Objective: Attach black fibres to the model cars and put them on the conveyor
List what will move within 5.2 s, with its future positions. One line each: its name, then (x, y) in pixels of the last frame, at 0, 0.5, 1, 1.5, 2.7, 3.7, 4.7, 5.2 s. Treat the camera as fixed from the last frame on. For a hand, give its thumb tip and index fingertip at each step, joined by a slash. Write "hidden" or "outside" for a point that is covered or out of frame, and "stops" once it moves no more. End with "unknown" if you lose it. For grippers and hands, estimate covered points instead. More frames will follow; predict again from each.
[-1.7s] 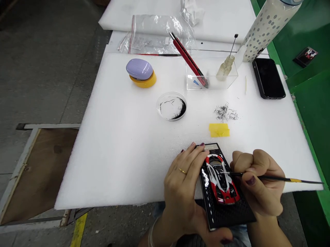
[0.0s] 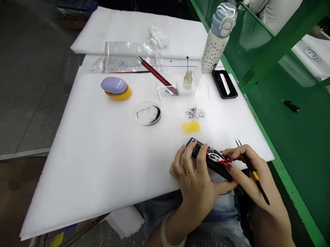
red and white model car on black base: (214, 158) (291, 151) hidden hidden hidden hidden hidden hidden
red and white model car on black base: hidden (290, 71) (277, 73) (296, 79) (183, 175) (184, 167) (184, 171) (183, 164)
black tweezers with yellow band: (253, 172) (313, 168) hidden hidden (211, 66) (229, 162) (248, 71) (214, 84)
glue needle with black tip: (188, 64) (188, 64) (188, 64) (188, 64) (200, 54) (208, 154) (191, 63) (191, 63)
left hand: (238, 170)/(206, 146) (182, 155)/(172, 138) unknown
right hand: (227, 162)/(231, 161) (296, 157)/(309, 163) (264, 88)/(272, 88) (278, 89)/(286, 90) (211, 43)/(209, 56) (209, 144)/(215, 155) (249, 31)/(211, 59) (197, 91)/(203, 95)

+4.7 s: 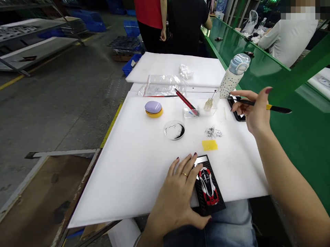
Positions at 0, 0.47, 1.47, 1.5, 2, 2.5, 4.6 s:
red and white model car on black base: (208, 185) (209, 179) (209, 180) (209, 180) (209, 180) (208, 181) (207, 178)
black tweezers with yellow band: (262, 106) (230, 110) (226, 117) (226, 116) (237, 145) (238, 145) hidden
left hand: (209, 224)/(203, 166) (216, 215)/(201, 160) (213, 226)/(201, 161) (213, 226)/(201, 161) (216, 228)/(202, 160) (216, 228)/(202, 160) (218, 208)/(201, 159)
right hand: (262, 82)/(230, 94) (216, 115)/(220, 118) (217, 119)/(221, 119) (217, 118)/(221, 119) (217, 148)/(226, 149) (216, 149)/(225, 150) unknown

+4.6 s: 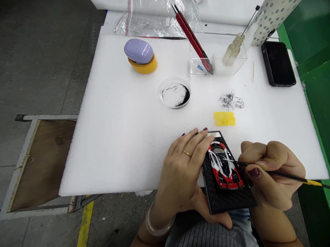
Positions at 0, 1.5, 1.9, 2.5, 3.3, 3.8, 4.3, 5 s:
red and white model car on black base: (225, 169) (248, 170) (292, 186) outside hidden hidden hidden hidden
black tweezers with yellow band: hidden outside (307, 194) outside outside outside hidden outside
black smartphone: (278, 64) (278, 64) (278, 64) (278, 64) (290, 68) (325, 162) hidden (289, 169)
left hand: (244, 222)/(214, 137) (274, 210)/(234, 143) (278, 192)/(256, 145) (214, 150)/(210, 134) (217, 151)/(207, 128) unknown

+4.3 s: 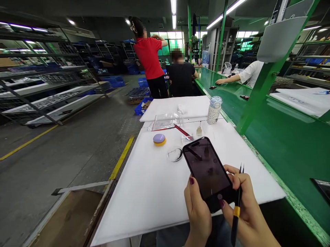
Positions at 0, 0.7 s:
black tweezers with yellow band: (238, 204) (240, 197)

